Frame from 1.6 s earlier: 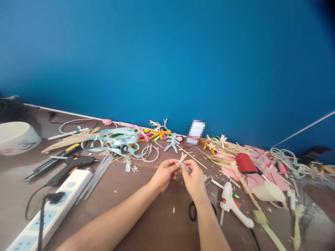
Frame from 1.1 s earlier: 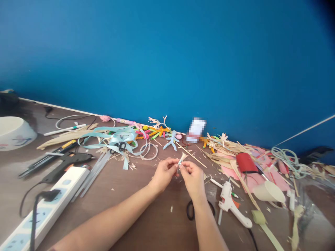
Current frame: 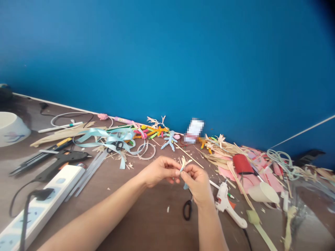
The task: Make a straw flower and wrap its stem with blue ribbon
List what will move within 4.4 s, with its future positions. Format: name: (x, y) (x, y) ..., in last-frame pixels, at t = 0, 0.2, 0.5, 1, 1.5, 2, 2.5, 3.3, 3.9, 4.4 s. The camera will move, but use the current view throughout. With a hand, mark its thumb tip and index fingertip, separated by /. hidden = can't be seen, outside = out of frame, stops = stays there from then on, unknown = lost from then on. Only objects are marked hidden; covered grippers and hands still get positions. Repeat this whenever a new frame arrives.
straw flower on a thin stem: (184, 163) (184, 164) (186, 164) (183, 162) (184, 161) (180, 160) (177, 155) (179, 154) (179, 157) (183, 163)
light blue ribbon strip: (182, 171) (182, 170) (182, 169) (180, 169) (183, 170) (186, 177) (184, 175) (184, 169) (180, 172) (181, 170)
left hand: (183, 174)/(184, 172) (182, 175)/(183, 172) (183, 173)/(181, 171) (181, 169)/(180, 169) (181, 169)/(181, 169) (183, 169)/(179, 167) (181, 165)/(177, 163) (180, 165)/(179, 162) (180, 168)/(178, 166) (180, 172)/(179, 172)

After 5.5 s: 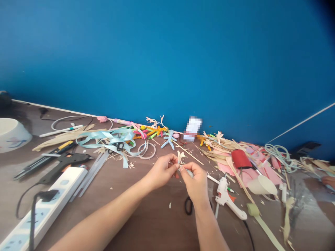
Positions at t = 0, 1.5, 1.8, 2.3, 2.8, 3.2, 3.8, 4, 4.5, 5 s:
straw flower on a thin stem: (180, 158) (170, 149) (169, 148) (172, 149) (173, 147) (173, 148) (171, 150) (165, 147) (169, 150) (173, 152)
light blue ribbon strip: (180, 167) (184, 159) (190, 161) (198, 161) (195, 163) (185, 164) (185, 166) (184, 166) (183, 167) (179, 160)
small straw petal tuft: hidden hidden (201, 174) (201, 174) (201, 174) (201, 174) (201, 174) (201, 174) (199, 173) (185, 158)
left hand: (181, 165)/(179, 167) (175, 156)/(170, 156) (173, 154)/(169, 154) (174, 156)/(172, 156) (174, 157)/(172, 156) (174, 157)/(175, 159) (172, 156)/(171, 157) (168, 154)/(167, 154) (172, 158)/(171, 158) (176, 159)/(175, 160)
right hand: (181, 168)/(180, 172) (189, 164)/(190, 158) (172, 169)/(173, 169) (173, 166)/(173, 170) (174, 165)/(174, 169) (173, 166)/(173, 169) (173, 175)/(173, 177) (199, 184)/(197, 189) (201, 178)/(200, 182) (185, 162)/(185, 167)

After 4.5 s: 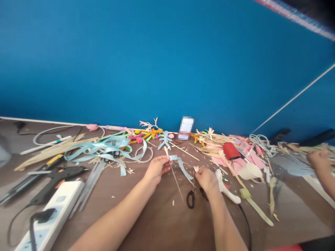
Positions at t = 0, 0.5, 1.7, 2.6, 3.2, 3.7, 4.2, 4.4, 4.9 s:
straw flower on a thin stem: (166, 151) (170, 153) (175, 154) (176, 155) (177, 154) stops
light blue ribbon strip: (181, 165) (177, 159) (194, 159) (183, 160) (178, 162) (177, 163) (177, 163) (177, 163) (177, 166)
small straw petal tuft: (196, 169) (182, 157) stops
left hand: (170, 158)/(169, 158) (174, 158)/(173, 160) (179, 161)/(179, 162) (178, 160)/(177, 161) (179, 161)/(179, 161) (179, 161)/(178, 159) (176, 162)/(176, 159) stops
right hand: (198, 173)/(197, 177) (183, 160)/(183, 165) (179, 160)/(178, 162) (189, 161)/(186, 160) (179, 161)/(181, 163) (179, 161)/(179, 164) (178, 164)/(176, 166) (178, 165)/(175, 166) (176, 173)/(175, 175)

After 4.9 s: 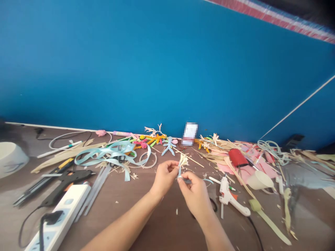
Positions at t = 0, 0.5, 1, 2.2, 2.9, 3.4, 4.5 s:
straw flower on a thin stem: (183, 160) (194, 179) (199, 179) (184, 160) (188, 162) (186, 160) (182, 158)
light blue ribbon strip: (180, 172) (187, 173) (189, 176) (181, 167) (184, 168) (184, 167) (180, 166)
small straw petal tuft: (184, 160) (196, 179) (201, 179) (186, 160) (189, 162) (188, 160) (184, 156)
left hand: (180, 168)/(181, 166) (184, 182)/(189, 165) (189, 183)/(190, 165) (183, 168)/(184, 164) (183, 169)/(183, 166) (185, 170)/(183, 174) (181, 166)/(178, 171)
right hand: (179, 179)/(178, 181) (186, 164)/(187, 166) (188, 168)/(191, 169) (182, 166)/(182, 167) (184, 167)/(185, 170) (184, 168)/(185, 170) (181, 169)/(180, 172)

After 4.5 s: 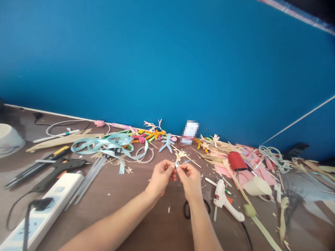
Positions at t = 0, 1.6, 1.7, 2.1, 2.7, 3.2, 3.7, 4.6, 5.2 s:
straw flower on a thin stem: (180, 156) (185, 161) (185, 161) (183, 161) (181, 162) (179, 162) stops
small straw petal tuft: (182, 155) (186, 161) (186, 161) (185, 160) (183, 160) (181, 161) (179, 159) stops
left hand: (178, 165)/(174, 169) (181, 168)/(182, 164) (181, 169)/(182, 164) (181, 169)/(181, 166) (180, 168)/(181, 167) (180, 173)/(179, 169) stops

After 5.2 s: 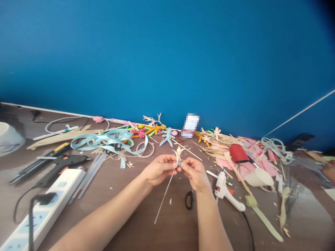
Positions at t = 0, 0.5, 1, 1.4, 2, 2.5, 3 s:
straw flower on a thin stem: (178, 153) (179, 154) (180, 155) (179, 155) (184, 159) (190, 156) (193, 157)
light blue ribbon strip: (178, 162) (180, 164) (180, 165) (180, 165) (179, 165) (185, 164) (188, 165)
small straw petal tuft: (179, 152) (180, 153) (181, 153) (181, 154) (185, 158) (192, 155) (195, 157)
left hand: (180, 165)/(180, 163) (181, 167)/(181, 164) (181, 167)/(182, 165) (180, 167)/(181, 164) (181, 167)/(181, 163) (180, 161)/(181, 162) (183, 170)/(185, 171)

